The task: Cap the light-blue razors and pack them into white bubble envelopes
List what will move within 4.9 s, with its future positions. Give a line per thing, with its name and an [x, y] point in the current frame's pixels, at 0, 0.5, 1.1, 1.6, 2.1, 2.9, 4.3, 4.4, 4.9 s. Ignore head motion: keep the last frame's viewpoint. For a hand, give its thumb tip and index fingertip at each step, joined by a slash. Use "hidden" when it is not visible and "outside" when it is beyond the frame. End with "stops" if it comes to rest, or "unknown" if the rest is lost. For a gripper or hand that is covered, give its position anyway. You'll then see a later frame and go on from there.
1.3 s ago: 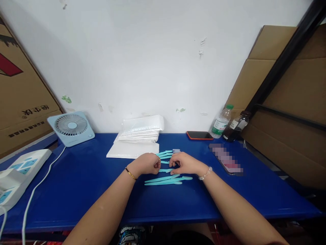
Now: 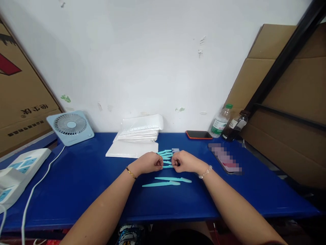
light-blue razor: [173, 179] [173, 179] [161, 164] hidden hidden hidden hidden hidden hidden
light-blue razor: [161, 184] [161, 184] [161, 184] [168, 166] [161, 154] hidden hidden hidden hidden
light-blue razor: hidden hidden hidden hidden hidden hidden [161, 161] [159, 168] [161, 169]
left hand: [161, 169]/[161, 169] [166, 180]/[164, 172] [160, 165]/[157, 159] [164, 169]/[163, 170] [160, 155]/[158, 157] [160, 156]/[158, 157] [156, 161]/[156, 164] [154, 166]/[154, 169] [155, 169]/[155, 172]
right hand: [178, 168]/[177, 169] [188, 181]/[187, 176] [182, 157]/[182, 157] [174, 171]/[175, 169] [177, 151]/[178, 155] [176, 153]/[173, 154] [182, 158]/[183, 159] [184, 163]/[184, 164] [177, 170]/[178, 171]

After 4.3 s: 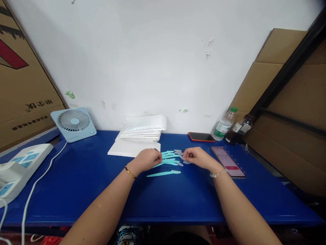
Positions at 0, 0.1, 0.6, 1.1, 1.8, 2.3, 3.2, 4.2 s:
light-blue razor: [163, 162] [161, 168] [164, 170] [166, 175] stops
light-blue razor: hidden hidden hidden [163, 162] [165, 169] stops
left hand: [159, 161]/[159, 164] [156, 167]/[156, 169] [157, 169]/[157, 172] [160, 165]/[158, 163] [162, 173]/[161, 171] [159, 162]/[160, 160] [162, 162]/[162, 162] [160, 161]/[160, 160]
right hand: [185, 159]/[185, 161] [187, 165]/[186, 166] [180, 171]/[180, 172] [182, 163]/[181, 164] [182, 169]/[183, 169] [193, 159]/[191, 158] [178, 165]/[180, 165] [187, 159]/[186, 160]

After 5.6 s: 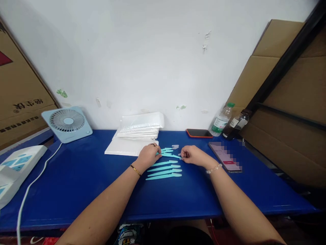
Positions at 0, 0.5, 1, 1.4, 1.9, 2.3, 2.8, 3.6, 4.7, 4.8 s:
light-blue razor: [167, 155] [170, 161] [169, 162] stops
left hand: [161, 154]/[160, 154] [164, 160]/[164, 160] [166, 162]/[164, 163] [162, 157]/[162, 159] [165, 158]/[164, 157] [160, 155]/[159, 156] stops
right hand: [185, 159]/[183, 159] [187, 163]/[186, 162] [180, 162]/[179, 160] [181, 158]/[182, 159] [175, 154]/[175, 155] [179, 151]/[179, 152] [177, 155]/[180, 155] [178, 149]/[177, 149] [176, 154]/[177, 154] [176, 154]/[177, 153]

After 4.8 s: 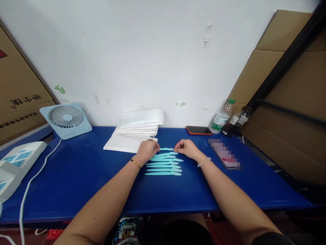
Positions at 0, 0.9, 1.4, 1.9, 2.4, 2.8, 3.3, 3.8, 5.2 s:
white bubble envelope: [130, 144] [130, 144] [130, 144] [128, 145] [126, 149] [127, 147] [130, 145] [130, 149] [145, 159]
bunch of light-blue razors: hidden [167, 163] [165, 158] [174, 151] [179, 148] [182, 147] [183, 149] [178, 113] hidden
left hand: [159, 149]/[158, 150] [161, 169]/[162, 159] [162, 163]/[163, 153] [144, 158]/[144, 138] [143, 160]/[146, 145] [142, 162]/[147, 139] [145, 151]/[145, 137] [136, 142]/[149, 134] [150, 164]/[168, 146]
right hand: [174, 150]/[175, 150] [173, 170]/[170, 161] [173, 160]/[169, 156] [183, 155]/[182, 154] [187, 153]/[187, 153] [194, 151]/[193, 150] [195, 153]/[192, 151] [197, 117]/[193, 114] [166, 132]/[153, 124]

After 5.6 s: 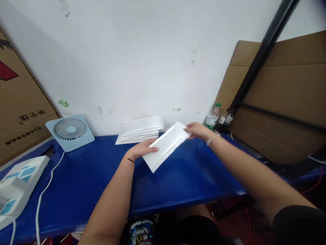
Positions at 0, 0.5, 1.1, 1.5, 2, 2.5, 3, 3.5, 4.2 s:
white bubble envelope: [166, 146] [164, 152] [166, 149] [168, 152] [172, 145] [175, 134] stops
white bubble envelope: [142, 124] [142, 124] [142, 124] [142, 124] [142, 124] [142, 124] [142, 123] [141, 137] [150, 150]
left hand: [158, 150]/[161, 144] [177, 160]/[177, 148] [161, 155]/[167, 145] [166, 152]/[165, 150] [160, 142]/[155, 138] [163, 141]/[161, 138] [154, 134]/[158, 137] [138, 130]/[138, 129] [147, 143]/[152, 142]
right hand: [183, 132]/[183, 133] [181, 146]/[179, 144] [181, 148]/[178, 145] [184, 140]/[180, 140] [188, 139]/[188, 141] [187, 129]/[188, 130] [156, 120]/[158, 120] [173, 151]/[168, 144] [167, 160]/[163, 149]

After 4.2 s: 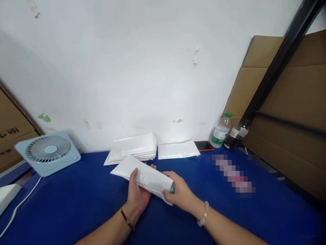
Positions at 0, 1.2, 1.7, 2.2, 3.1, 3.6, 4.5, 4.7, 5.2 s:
white bubble envelope: [144, 176] [134, 150] [138, 150] [138, 155] [137, 162] [134, 157] [96, 181] [101, 191] [101, 193]
bunch of light-blue razors: [172, 189] [164, 179] [165, 183] [168, 187] [163, 188] [165, 186] [166, 183] [166, 184] [171, 190]
light-blue razor: hidden hidden outside outside outside outside outside outside [180, 223]
left hand: [140, 168]/[147, 164] [133, 149]/[133, 142] [140, 146]/[135, 136] unknown
right hand: [165, 194]/[160, 176] [164, 194]/[164, 179] [165, 193]/[163, 178] [168, 184]/[164, 174] [163, 190]/[156, 176] [164, 183]/[163, 179] [172, 188]/[171, 179] [175, 218]/[167, 178] [180, 182]/[174, 171]

